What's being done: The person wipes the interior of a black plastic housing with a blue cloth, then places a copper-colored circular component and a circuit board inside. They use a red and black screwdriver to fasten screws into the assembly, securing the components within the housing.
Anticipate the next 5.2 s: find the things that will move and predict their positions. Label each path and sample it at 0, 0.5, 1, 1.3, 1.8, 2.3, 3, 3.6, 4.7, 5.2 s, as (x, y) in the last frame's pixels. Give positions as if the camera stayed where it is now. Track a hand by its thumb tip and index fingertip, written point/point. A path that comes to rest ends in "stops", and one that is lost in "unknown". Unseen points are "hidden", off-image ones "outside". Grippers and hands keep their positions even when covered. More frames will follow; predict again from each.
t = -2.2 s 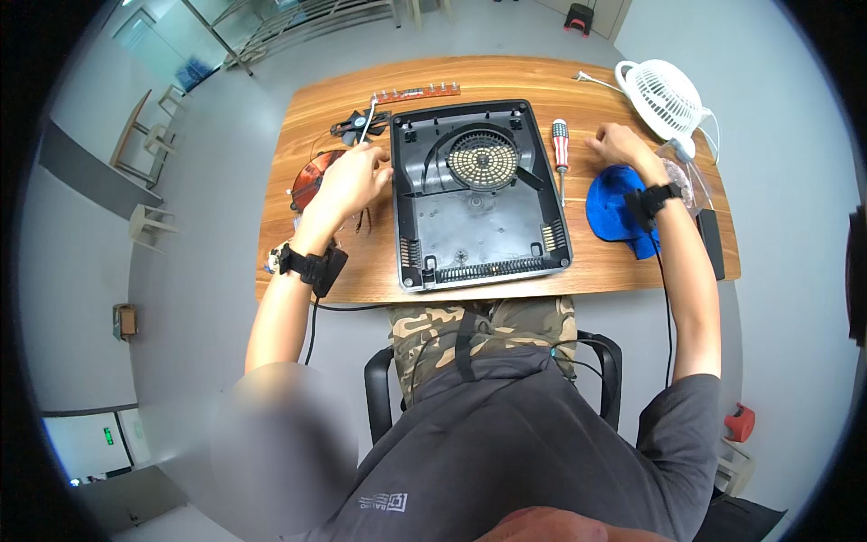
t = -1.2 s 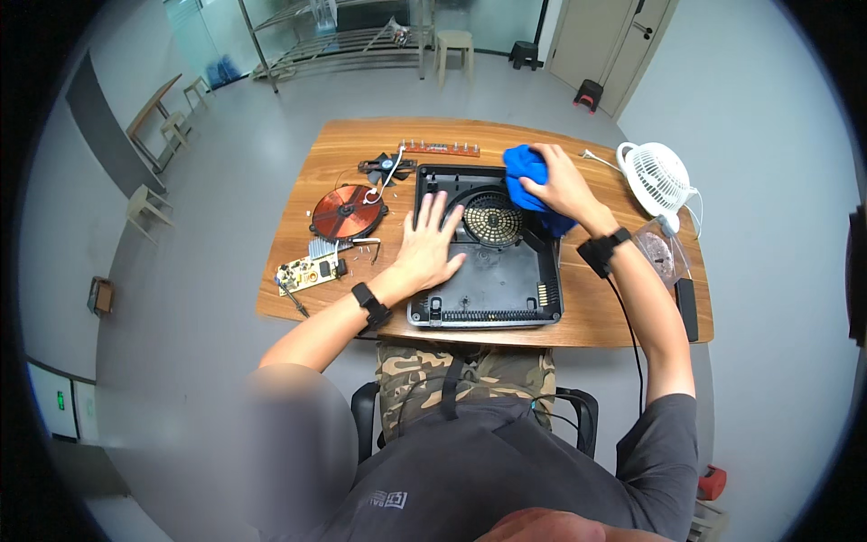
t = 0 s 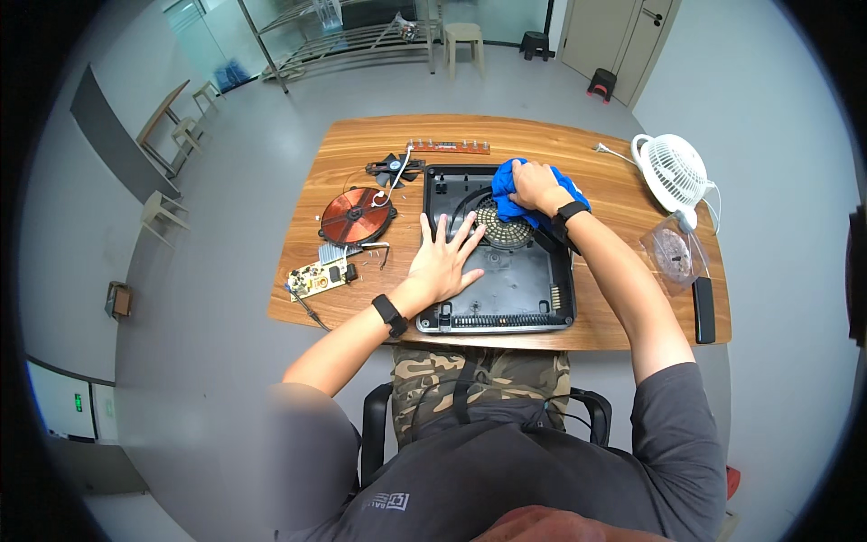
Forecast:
blue cloth: (526, 194) (521, 194) (493, 178) (477, 191) (477, 199) (466, 191) (469, 189) (483, 179) (476, 193) (496, 210)
right hand: (512, 197)/(519, 171) (511, 194)/(521, 168) (477, 173)/(484, 141) (446, 209)/(449, 171) (444, 200)/(447, 187) (436, 205)/(438, 169) (443, 203)/(434, 173) (461, 176)/(468, 138) (459, 186)/(478, 157) (496, 254)/(486, 206)

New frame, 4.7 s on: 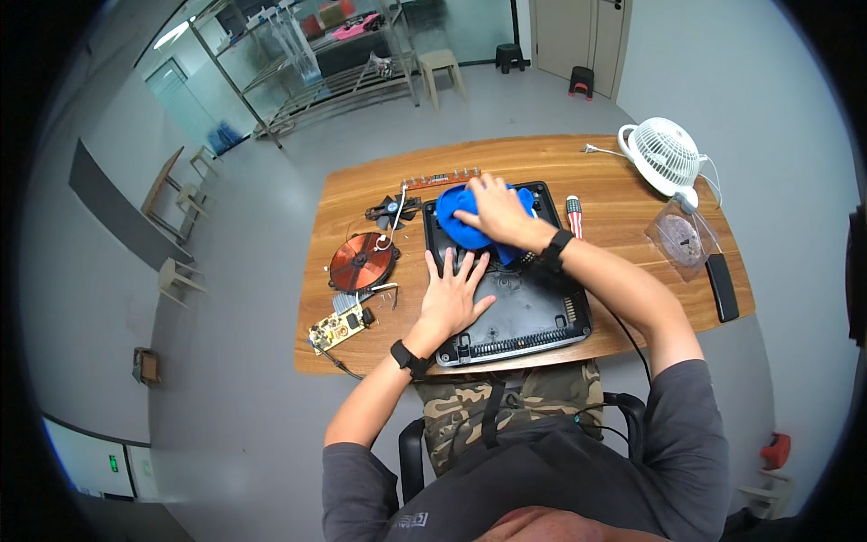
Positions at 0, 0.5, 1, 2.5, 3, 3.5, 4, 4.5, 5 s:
blue cloth: (477, 221) (499, 234) (501, 239) (500, 246) (519, 202) (529, 232) (527, 232) (501, 245) (496, 252)
right hand: (458, 217)/(472, 184) (507, 277)/(489, 231) (508, 273)/(492, 239) (506, 267)/(498, 240) (524, 225)/(523, 175) (535, 246)/(521, 200) (535, 241)/(534, 199) (503, 270)/(492, 230) (504, 263)/(493, 231)

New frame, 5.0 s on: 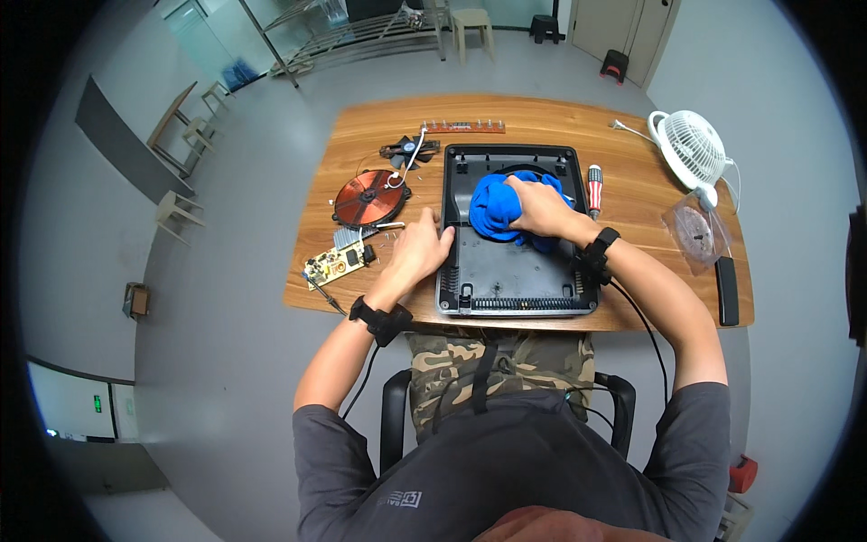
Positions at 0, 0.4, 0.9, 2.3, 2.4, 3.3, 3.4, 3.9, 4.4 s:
blue cloth: (508, 207) (466, 201) (468, 203) (488, 240) (490, 239) (477, 246) (486, 258) (493, 257) (511, 263)
left hand: (449, 231)/(432, 223) (448, 234)/(435, 237) (448, 238)/(436, 250) (448, 224)/(437, 235) stops
right hand: (514, 220)/(508, 185) (469, 229)/(452, 176) (469, 217)/(450, 194) (472, 283)/(456, 278) (476, 283)/(459, 282) (493, 284)/(462, 274) (489, 310)/(458, 296) (482, 305)/(457, 294) (499, 325)/(482, 292)

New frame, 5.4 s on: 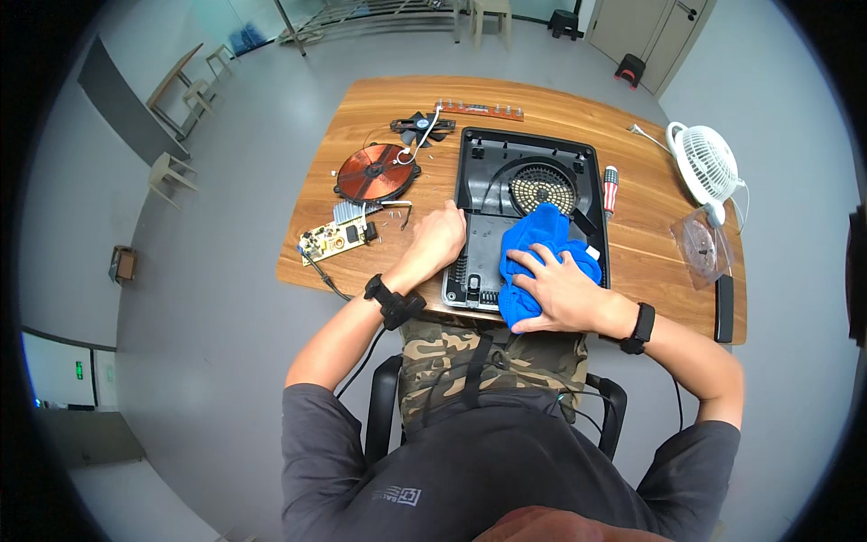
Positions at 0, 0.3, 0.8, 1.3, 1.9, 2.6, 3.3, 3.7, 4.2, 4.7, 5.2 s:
blue cloth: (543, 260) (542, 255) (548, 260) (570, 263) (563, 257) (568, 267) (638, 220) (641, 225) (636, 237) (643, 241) (657, 225)
black plastic housing: (527, 224) (527, 222) (526, 220) (526, 222) (527, 226) (528, 226) (529, 224) (521, 223) (521, 220) (522, 215) (544, 164)
left hand: (462, 210)/(448, 217) (461, 211)/(450, 218) (463, 209)/(449, 216) (461, 210)/(448, 217) (460, 211)/(445, 218) (459, 213)/(444, 220) (477, 204)/(448, 195) (601, 222)/(568, 184) (610, 227)/(575, 188) (607, 194)/(578, 170) (584, 69)/(569, 81)
right hand: (517, 330)/(524, 283) (528, 319)/(530, 295) (522, 324)/(534, 286) (565, 307)/(571, 272) (542, 273)/(549, 257) (570, 307)/(569, 282) (659, 201)/(656, 190) (664, 208)/(661, 198) (658, 221)/(655, 209) (666, 223)/(660, 211) (686, 208)/(675, 191)

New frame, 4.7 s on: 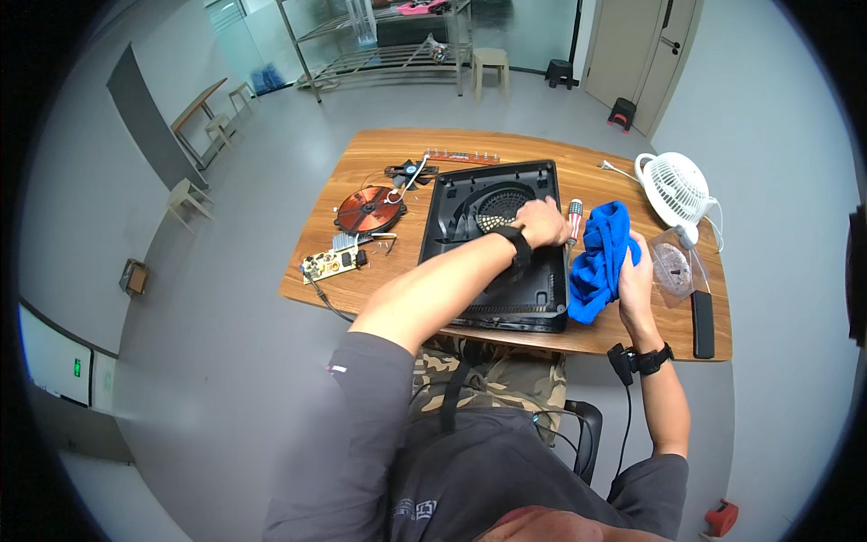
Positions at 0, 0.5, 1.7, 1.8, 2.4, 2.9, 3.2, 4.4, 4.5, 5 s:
blue cloth: (601, 260) (605, 240) (526, 261) (524, 261) (521, 260) (524, 221) (523, 224) (517, 200) (513, 199) (495, 198)
black plastic housing: (494, 247) (487, 191) (493, 249) (491, 249) (497, 261) stops
left hand: (569, 223)/(545, 204) (510, 111)/(504, 123) (435, 210)/(453, 221) (434, 214)/(450, 225) (458, 241)/(429, 218) (458, 243)/(429, 220) (460, 241)/(429, 218) (467, 239)/(430, 218) stops
right hand: (621, 240)/(618, 232) (629, 220)/(622, 208) (517, 282)/(524, 251) (514, 289)/(520, 253) (515, 287)/(505, 259) (499, 206)/(510, 189) (500, 204)/(511, 186) (490, 193)/(498, 175) (484, 192)/(490, 175) (482, 203)/(470, 185)

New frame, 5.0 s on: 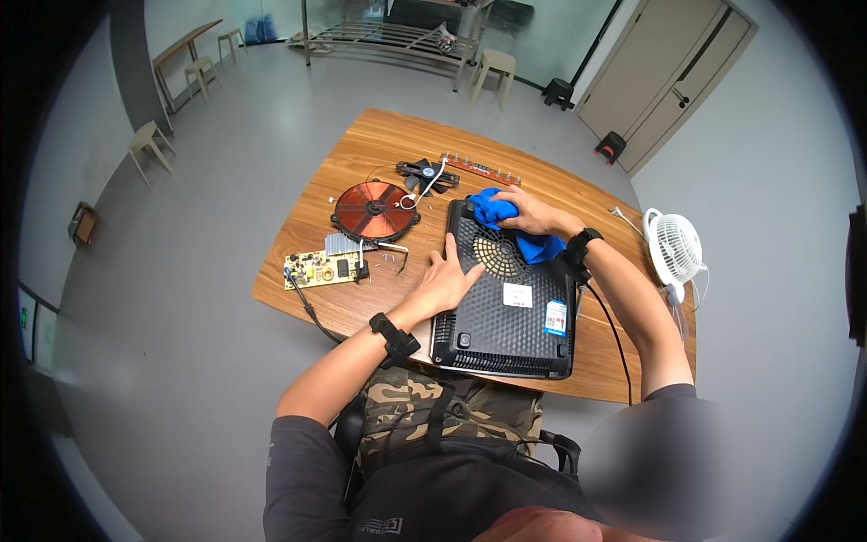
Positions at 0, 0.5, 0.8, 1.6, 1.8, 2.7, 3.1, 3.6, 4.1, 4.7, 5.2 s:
blue cloth: (513, 225) (494, 235) (491, 227) (480, 228) (480, 229) (474, 272) (486, 329) (520, 350) (545, 337) (620, 255) (616, 259)
left hand: (484, 267)/(443, 234) (483, 269)/(445, 233) (484, 268)/(442, 232) (481, 270)/(441, 239) (474, 268)/(436, 237) (452, 270)/(443, 246) (436, 270)/(440, 242) (424, 263)/(436, 237) stops
right hand: (499, 227)/(488, 204) (497, 265)/(479, 247) (483, 228)/(470, 200) (460, 246)/(458, 222) (458, 251)/(459, 226) (464, 323)/(452, 296) (492, 391)/(464, 370) (543, 400)/(529, 390) (567, 378)/(557, 359) (616, 253)/(619, 230) (599, 262)/(610, 240)

